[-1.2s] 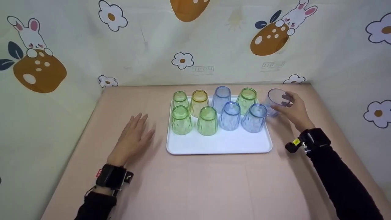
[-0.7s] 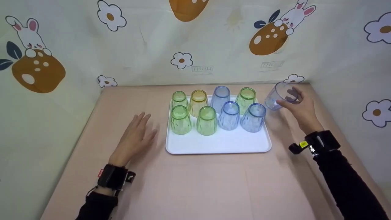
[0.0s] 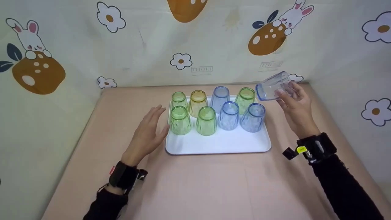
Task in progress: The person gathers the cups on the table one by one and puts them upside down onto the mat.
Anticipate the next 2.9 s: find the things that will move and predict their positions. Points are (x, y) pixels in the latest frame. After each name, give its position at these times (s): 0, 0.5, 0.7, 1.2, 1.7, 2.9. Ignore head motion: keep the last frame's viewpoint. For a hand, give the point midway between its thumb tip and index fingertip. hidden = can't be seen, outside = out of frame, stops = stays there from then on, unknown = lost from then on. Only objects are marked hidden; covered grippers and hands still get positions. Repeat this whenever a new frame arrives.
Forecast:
clear blue cup: (273, 86) (265, 91) (261, 92) (249, 95) (229, 104) (220, 114)
left hand: (164, 119) (180, 119) (187, 117) (205, 114) (215, 111) (219, 117)
right hand: (281, 88) (273, 92) (270, 93) (255, 96) (241, 103) (239, 110)

